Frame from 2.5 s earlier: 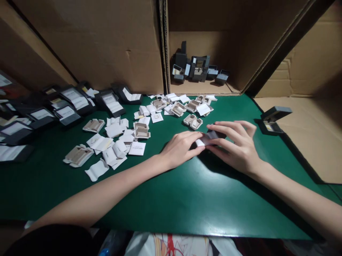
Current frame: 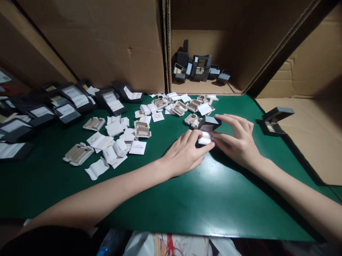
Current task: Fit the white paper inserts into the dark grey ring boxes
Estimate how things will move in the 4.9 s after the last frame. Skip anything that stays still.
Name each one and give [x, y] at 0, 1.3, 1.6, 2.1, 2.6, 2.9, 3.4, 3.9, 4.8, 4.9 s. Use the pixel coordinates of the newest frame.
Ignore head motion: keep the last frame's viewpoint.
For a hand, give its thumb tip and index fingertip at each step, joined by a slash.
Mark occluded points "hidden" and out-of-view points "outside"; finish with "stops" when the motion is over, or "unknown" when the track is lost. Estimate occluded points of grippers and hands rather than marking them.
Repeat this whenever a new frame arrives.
left hand: [201, 153]/[212, 144] [201, 153]/[208, 139] [200, 152]/[209, 140] [198, 151]/[208, 141] [197, 147]/[209, 138] [190, 134]/[198, 125] [227, 117]/[211, 128] [228, 109]/[212, 137] [183, 107]/[184, 122] [183, 107]/[184, 122]
right hand: [214, 138]/[214, 137] [226, 134]/[213, 135] [228, 135]/[216, 136] [245, 119]/[237, 132] [239, 126]/[241, 143] [229, 125]/[221, 128] [198, 127]/[195, 89] [194, 133]/[187, 110] [218, 118]/[203, 128] [215, 119]/[206, 133]

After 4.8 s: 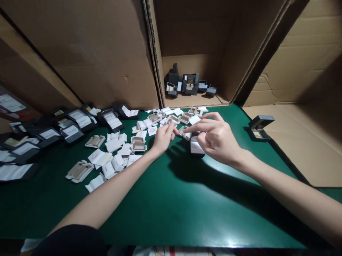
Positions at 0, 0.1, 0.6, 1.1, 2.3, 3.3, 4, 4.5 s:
left hand: [174, 122]/[177, 135] [174, 122]/[178, 135] [196, 136]/[192, 135] [217, 153]/[215, 144] [221, 156]/[209, 169] [220, 170]/[196, 165] [209, 184]/[223, 159] [221, 211]/[207, 200]
right hand: [201, 132]/[190, 141] [199, 133]/[194, 145] [189, 137]/[187, 137] [190, 160]/[170, 132] [192, 164]/[179, 129] [210, 230]/[178, 201] [208, 143]/[173, 152] [199, 254]/[214, 216]

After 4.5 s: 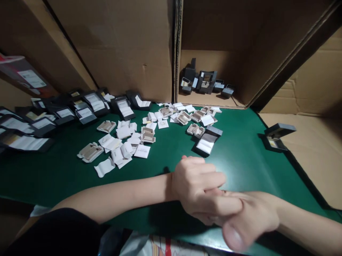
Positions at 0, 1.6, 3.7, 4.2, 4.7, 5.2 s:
white paper lid insert: [163, 124] [163, 124] [163, 124] [178, 127] [198, 133] [211, 143]
left hand: [234, 212]/[216, 198] [219, 155]/[222, 160] [260, 251]/[246, 251] [162, 130]/[160, 128] [197, 135]/[199, 135] [210, 137]/[205, 124]
right hand: [213, 249]/[225, 216] [206, 177]/[197, 179] [190, 172]/[179, 177] [182, 192]/[175, 199] [198, 152]/[191, 155] [211, 146]/[212, 150]

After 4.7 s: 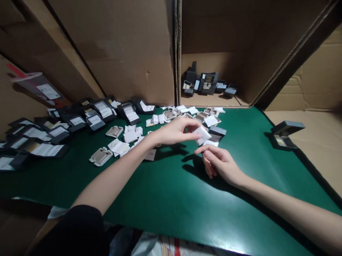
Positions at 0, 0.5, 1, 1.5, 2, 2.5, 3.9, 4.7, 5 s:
white paper lid insert: [203, 134] [216, 144] [212, 142] [212, 133] [211, 135] stops
left hand: [202, 136]/[204, 136] [215, 138]/[209, 125] [208, 152]/[211, 123] [213, 152]/[210, 123] [213, 152]/[209, 125] [213, 152]/[209, 125] [215, 154]/[209, 143] [215, 156]/[211, 142] [213, 153]/[212, 141]
right hand: [204, 153]/[197, 156] [216, 147]/[218, 150] [216, 140]/[211, 141] [219, 136]/[219, 131] [217, 137]/[214, 133] [218, 135]/[214, 131] [217, 135]/[221, 129] [213, 139]/[215, 130] [212, 139]/[214, 129]

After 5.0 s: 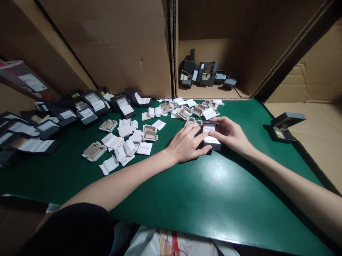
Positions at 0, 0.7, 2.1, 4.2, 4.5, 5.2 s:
dark grey ring box with white cushion: [211, 136] [209, 143] [209, 144] hidden hidden hidden
white paper lid insert: [209, 129] [206, 136] [206, 137] hidden hidden hidden
left hand: [210, 147]/[209, 134] [205, 139]/[206, 126] [205, 138]/[205, 130] unknown
right hand: [210, 133]/[211, 122] [206, 137]/[205, 127] [207, 135]/[207, 130] [212, 132]/[210, 133] [223, 122]/[222, 123] [233, 120]/[230, 117]

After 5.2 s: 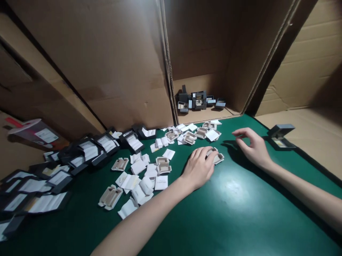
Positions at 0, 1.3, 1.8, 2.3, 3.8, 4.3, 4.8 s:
left hand: [213, 164]/[218, 154] [231, 173]/[238, 164] [254, 198]/[247, 203] [245, 186]/[243, 190] unknown
right hand: [239, 138]/[235, 136] [230, 165]/[230, 169] [221, 192]/[228, 193] [224, 195]/[212, 187] [234, 161]/[227, 164] [225, 158]/[219, 153] [223, 154]/[219, 147]

